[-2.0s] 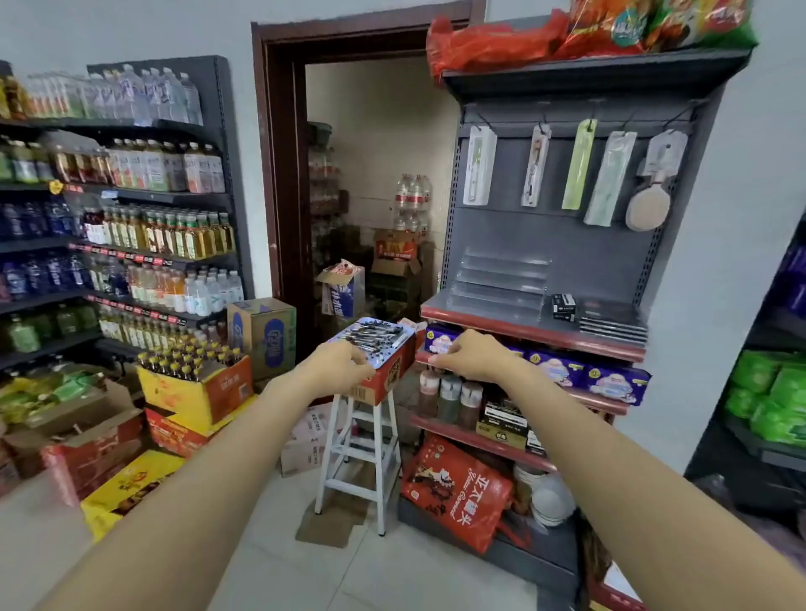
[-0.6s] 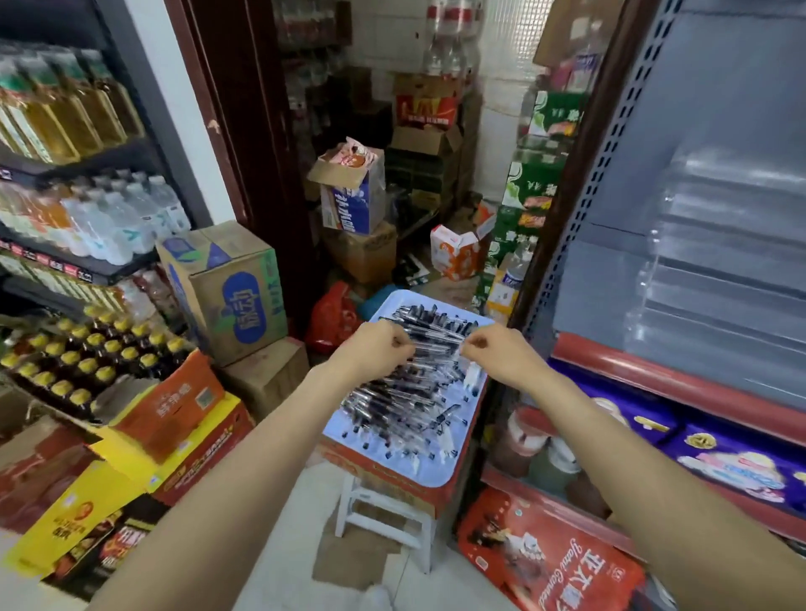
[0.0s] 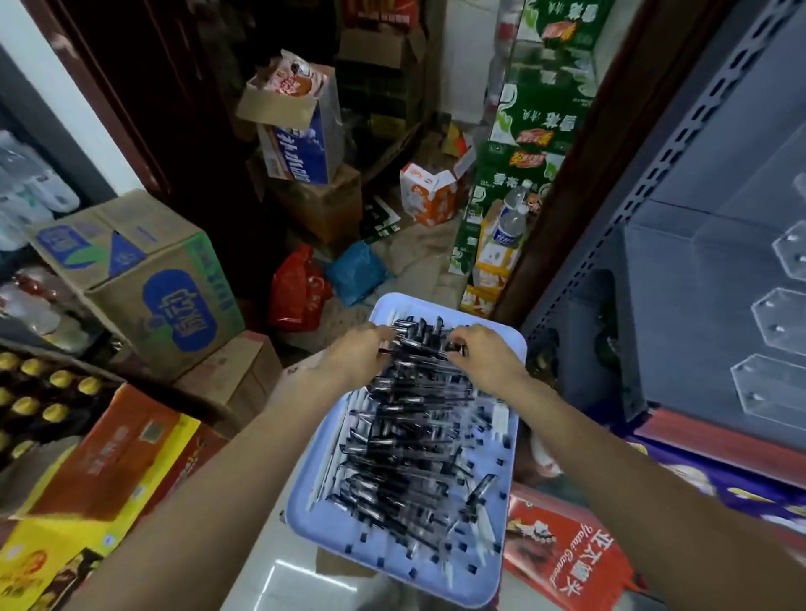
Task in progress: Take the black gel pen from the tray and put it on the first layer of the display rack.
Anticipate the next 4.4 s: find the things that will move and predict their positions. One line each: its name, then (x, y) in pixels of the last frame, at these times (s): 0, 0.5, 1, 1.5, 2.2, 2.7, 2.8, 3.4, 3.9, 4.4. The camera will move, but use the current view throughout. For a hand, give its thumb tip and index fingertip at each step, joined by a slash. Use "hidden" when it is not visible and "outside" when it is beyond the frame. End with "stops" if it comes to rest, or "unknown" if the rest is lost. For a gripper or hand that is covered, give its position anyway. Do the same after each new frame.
black gel pen: hidden (423, 358) (456, 317) (543, 309) outside outside outside outside stops
black gel pen: hidden (382, 355) (408, 286) (502, 299) outside outside outside outside outside outside
left hand: (384, 352)/(390, 333) (375, 351)/(378, 351) (362, 266)/(367, 284) (489, 229)/(492, 246) outside outside outside outside outside outside
right hand: (446, 351)/(446, 343) (448, 359)/(449, 355) (468, 330)/(468, 327) (537, 312)/(547, 308) outside outside outside outside outside outside

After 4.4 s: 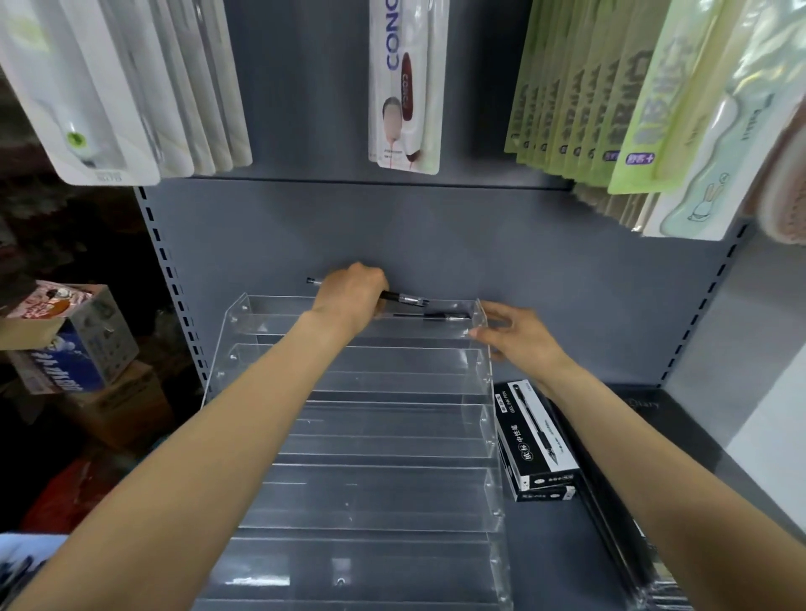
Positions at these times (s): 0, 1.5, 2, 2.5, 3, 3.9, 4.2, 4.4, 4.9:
black gel pen: (368, 292) (426, 315) (431, 316) (425, 317) (425, 317) hidden hidden hidden hidden
left hand: (366, 306)/(375, 306) (404, 318)/(409, 311) (413, 308)/(414, 303) (265, 380)/(274, 376) outside outside outside outside outside
right hand: (468, 329)/(474, 299) (472, 323)/(475, 297) (470, 325)/(475, 297) (351, 387)/(337, 376) outside (7, 599)/(48, 576) (16, 596)/(34, 602) (4, 576)/outside outside

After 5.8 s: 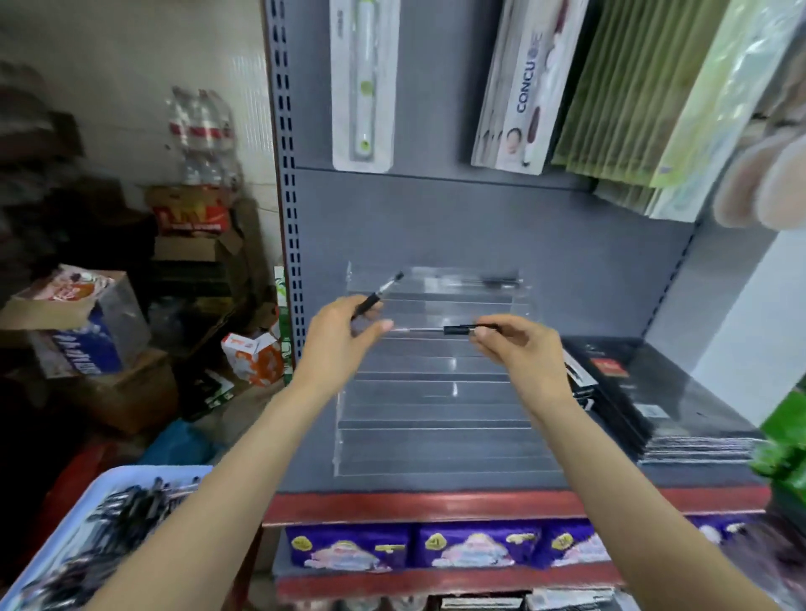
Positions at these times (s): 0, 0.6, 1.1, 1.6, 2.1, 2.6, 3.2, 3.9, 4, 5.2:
black gel pen: (441, 330) (409, 264) (398, 275) (404, 280) stops
black gel pen: (365, 306) (335, 260) (347, 261) (405, 264) (488, 276) (490, 279) hidden hidden hidden hidden
left hand: (390, 314)/(383, 302) (329, 257)/(334, 253) (341, 260)/(352, 252) (398, 263)/(409, 257) (482, 276)/(490, 275) (482, 278)/(491, 276) (450, 282)/(453, 278) (53, 528)/(61, 525) (43, 553)/(55, 547) (46, 590)/(56, 577)
right hand: (478, 333)/(472, 324) (435, 264)/(433, 260) (423, 277)/(421, 275) (469, 260)/(465, 255) (532, 289)/(526, 270) (527, 295)/(522, 271) (490, 285)/(482, 270) (119, 514)/(121, 506) (121, 532)/(122, 520) (114, 569)/(128, 555)

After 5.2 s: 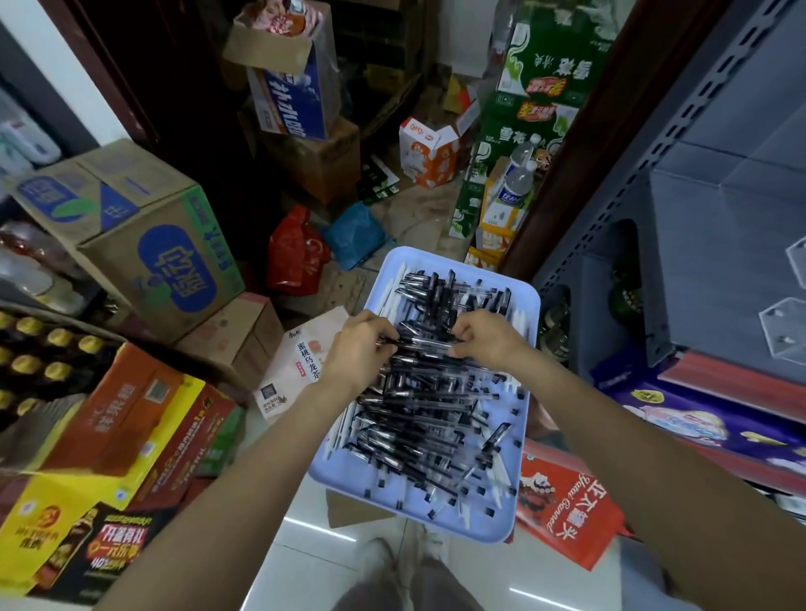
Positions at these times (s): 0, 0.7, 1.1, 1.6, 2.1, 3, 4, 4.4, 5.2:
black gel pen: (431, 341) (531, 249) (805, 199) outside outside outside outside hidden hidden
black gel pen: (411, 345) (521, 196) outside outside outside outside outside hidden hidden
left hand: (392, 346)/(395, 338) (537, 235)/(531, 254) outside outside outside outside outside outside (388, 366)/(396, 342)
right hand: (449, 351)/(451, 341) (512, 265)/(557, 296) outside outside outside outside outside outside (467, 372)/(463, 341)

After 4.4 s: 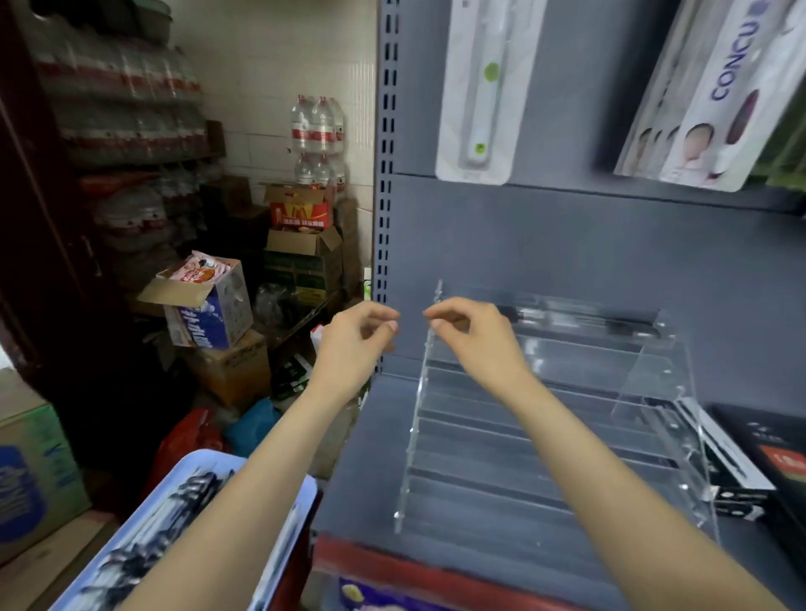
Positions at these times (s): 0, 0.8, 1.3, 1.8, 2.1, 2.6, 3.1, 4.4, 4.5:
black gel pen: hidden hidden (171, 576) (165, 581) (159, 557) (200, 443) (359, 349) (498, 303) (497, 303)
black gel pen: hidden hidden (167, 543) (165, 558) (155, 528) (189, 430) (353, 343) (445, 284) (452, 284)
left hand: (391, 319)/(398, 314) (85, 588)/(114, 557) (124, 564)/(144, 552) (119, 582)/(129, 567) (110, 532)/(127, 528) (181, 430)/(189, 417) (372, 346)/(375, 363) (443, 282)/(448, 277) (447, 282)/(453, 275)
right hand: (434, 321)/(421, 318) (175, 585)/(192, 548) (212, 574)/(209, 573) (209, 578)/(200, 580) (180, 557)/(184, 551) (212, 463)/(209, 458) (390, 359)/(399, 353) (536, 301)/(532, 303) (536, 302)/(532, 303)

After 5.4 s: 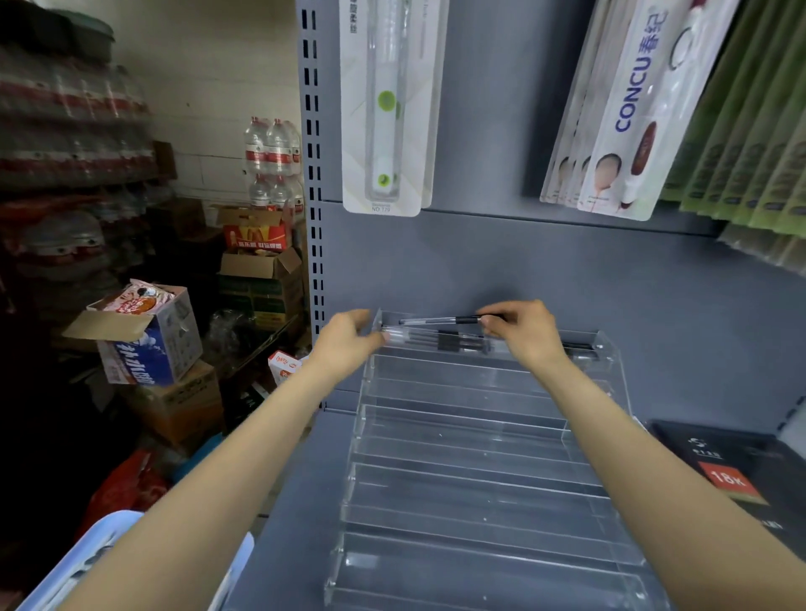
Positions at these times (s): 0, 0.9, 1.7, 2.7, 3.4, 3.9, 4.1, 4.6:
black gel pen: (453, 320) (425, 328) hidden hidden hidden hidden hidden hidden
black gel pen: hidden hidden hidden outside (157, 497) (338, 379) (392, 333) (446, 321)
black gel pen: hidden hidden hidden outside (84, 515) (324, 349) (382, 330) (383, 319)
left hand: (388, 334)/(375, 309) (364, 312)/(363, 293) outside outside (82, 461)/(90, 478) (356, 347)/(341, 361) (411, 338)/(391, 345) (401, 313)/(405, 284)
right hand: (485, 318)/(477, 314) (430, 326)/(426, 319) outside outside (168, 525)/(158, 519) (370, 364)/(371, 344) (425, 330)/(415, 317) (483, 317)/(479, 308)

